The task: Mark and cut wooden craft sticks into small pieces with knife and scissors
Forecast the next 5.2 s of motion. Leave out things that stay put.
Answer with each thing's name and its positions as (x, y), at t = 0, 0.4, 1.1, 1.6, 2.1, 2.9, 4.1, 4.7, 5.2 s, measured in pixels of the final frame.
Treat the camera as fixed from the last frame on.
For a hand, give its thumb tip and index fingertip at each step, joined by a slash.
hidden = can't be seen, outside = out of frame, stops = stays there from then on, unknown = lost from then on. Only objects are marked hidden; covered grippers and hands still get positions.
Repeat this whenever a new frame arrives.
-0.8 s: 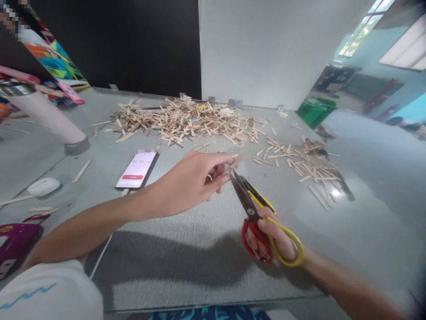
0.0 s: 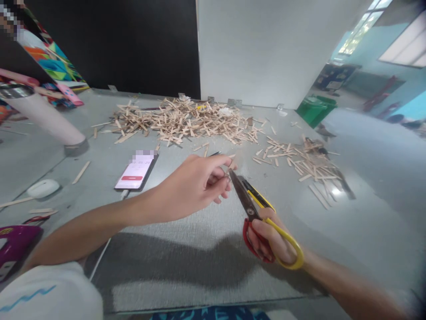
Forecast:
red and yellow scissors: (254, 216) (253, 216) (250, 215) (251, 214) (252, 215) (250, 212) (250, 212) (254, 210) (253, 204)
wooden craft stick: (232, 167) (231, 166) (229, 166) (230, 165) (230, 165) (229, 168) (234, 166) (242, 176) (241, 169)
left hand: (234, 182)/(235, 180) (232, 181)/(232, 184) (227, 180)/(231, 183) (222, 178)/(225, 183) (219, 175)/(225, 179) (217, 176)/(221, 184) (220, 176)/(229, 177) (230, 184)/(232, 181) (241, 179)/(236, 177)
right hand: (247, 221)/(259, 252) (244, 218)/(259, 254) (243, 218)/(252, 246) (240, 216)/(260, 251) (252, 211)/(260, 247) (246, 215)/(256, 241) (255, 213)/(258, 242) (262, 206)/(254, 241) (268, 197)/(254, 236)

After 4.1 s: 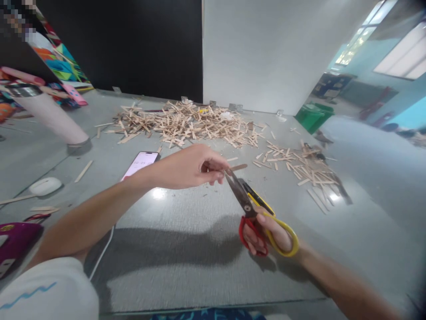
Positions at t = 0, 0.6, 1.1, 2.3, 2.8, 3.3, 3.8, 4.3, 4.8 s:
red and yellow scissors: (251, 213) (254, 212) (253, 206) (252, 201) (261, 184) (247, 221) (249, 226) stops
wooden craft stick: (236, 168) (244, 178) (241, 171) (234, 167) (231, 158) (222, 166) (221, 165) (221, 166) (223, 171)
left hand: (222, 177)/(231, 179) (232, 186)/(235, 183) (243, 181)/(237, 179) (237, 175)/(234, 173) (229, 154)/(227, 152) (228, 179)/(225, 178) (224, 183)/(227, 176) (223, 188)/(228, 173) (225, 190)/(231, 176)
right hand: (256, 214)/(258, 244) (263, 208)/(254, 243) (268, 199)/(254, 238) (258, 193)/(255, 230) (271, 173)/(256, 205) (250, 221)/(249, 255) (247, 232)/(251, 257) (244, 233)/(252, 255) (243, 232)/(255, 258)

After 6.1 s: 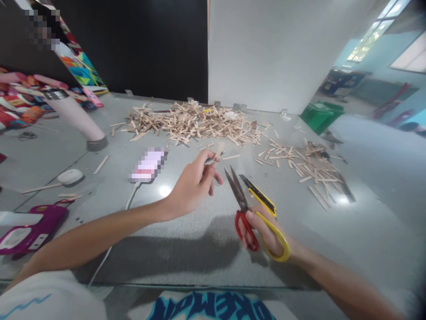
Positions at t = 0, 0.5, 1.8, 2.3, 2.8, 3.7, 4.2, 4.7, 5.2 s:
red and yellow scissors: (245, 209) (253, 188) (276, 176) (275, 167) (262, 175) (255, 195) (254, 196) stops
wooden craft stick: (218, 154) (229, 175) (221, 186) stops
wooden craft stick: hidden hidden hidden hidden (213, 134) (255, 167) (255, 174) (255, 176) (256, 177)
left hand: (218, 164)/(217, 165) (222, 178)/(224, 185) unknown
right hand: (243, 209)/(246, 241) (249, 187)/(248, 213) (273, 180)/(285, 185) (266, 171)/(276, 174) (255, 178)/(256, 186) (251, 208)/(242, 209) (249, 209)/(244, 213) (246, 207)/(244, 212) (243, 204)/(249, 217)

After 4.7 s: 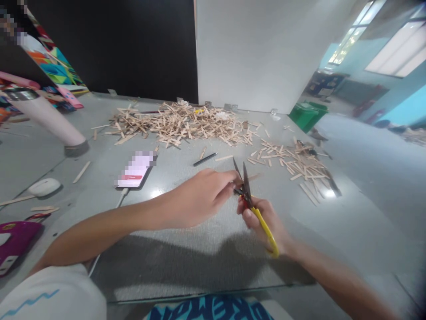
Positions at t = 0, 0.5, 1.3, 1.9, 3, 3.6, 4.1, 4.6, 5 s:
red and yellow scissors: (249, 199) (250, 200) (250, 200) (250, 201) (250, 187) (280, 178) (283, 177) stops
wooden craft stick: (249, 179) (250, 180) (244, 173) (250, 179) (237, 155) (221, 150) (235, 177) (251, 165) (250, 177)
left hand: (233, 184)/(237, 195) (235, 186)/(239, 197) (234, 180)/(236, 191) (233, 188)/(240, 197) (226, 166)/(225, 176) (214, 155)/(209, 164) (228, 177)/(219, 187) (206, 153)/(203, 155) (206, 157)/(203, 152)
right hand: (241, 209)/(239, 214) (238, 206)/(244, 219) (241, 208)/(241, 216) (241, 208)/(240, 217) (240, 190)/(249, 200) (280, 184)/(287, 186) (246, 180)/(242, 182) (255, 176)/(257, 180) (254, 179)/(255, 182)

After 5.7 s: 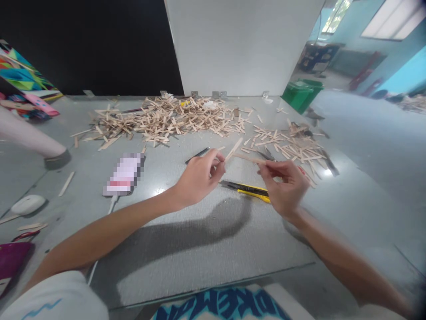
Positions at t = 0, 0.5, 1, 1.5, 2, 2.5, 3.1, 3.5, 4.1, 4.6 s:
wooden craft stick: (204, 187) (204, 187) (204, 187) (204, 187) (207, 202) (243, 155) (236, 168) (231, 172) (236, 165) (238, 173)
wooden craft stick: (247, 158) (239, 161) (238, 171) (226, 158) (225, 163) (221, 165) (230, 187) (227, 194) (234, 203) (240, 192)
wooden craft stick: (233, 150) (235, 160) (230, 161) hidden hidden hidden (232, 175) (243, 178) hidden hidden
left hand: (225, 165)/(222, 165) (230, 174)/(227, 174) (237, 170)/(234, 166) (217, 147)/(220, 147) (216, 146)/(221, 148) (211, 148)/(218, 151) (223, 168)/(233, 171) (235, 175)/(234, 164) (236, 192)/(231, 169) (234, 205)/(237, 200)
right hand: (261, 164)/(265, 167) (255, 169)/(257, 172) (252, 175)/(253, 177) (228, 193)/(213, 186) (219, 201)/(214, 202) (249, 167)/(249, 167) (244, 174)/(244, 177) (240, 178)/(241, 182) (243, 172)/(243, 174) (243, 172)/(243, 174)

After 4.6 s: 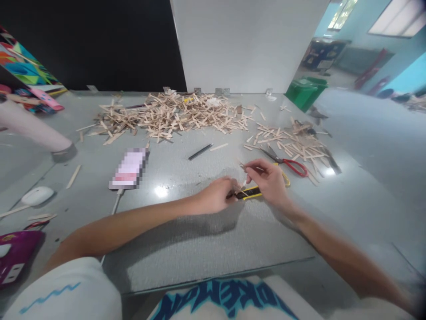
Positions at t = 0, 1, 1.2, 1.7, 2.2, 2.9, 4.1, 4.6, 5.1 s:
wooden craft stick: (244, 167) (236, 169) (234, 166) (231, 167) (237, 167) (231, 172) (223, 148) hidden hidden
wooden craft stick: hidden (230, 160) (232, 161) (236, 165) (241, 164) (240, 168) (221, 151) hidden hidden
left hand: (236, 200)/(239, 196) (230, 168)/(233, 169) (231, 169)/(235, 171) (236, 173)/(239, 176) (242, 178)/(245, 175) (240, 181)/(243, 176) (225, 155)/(220, 156) (200, 125)/(198, 126) (194, 172)/(195, 176)
right hand: (246, 168)/(246, 170) (247, 172)/(247, 174) (246, 172)/(247, 174) (242, 172)/(243, 175) (243, 170)/(245, 173) (238, 174)/(241, 180) (238, 175)/(239, 172) (236, 179)/(234, 179) unknown

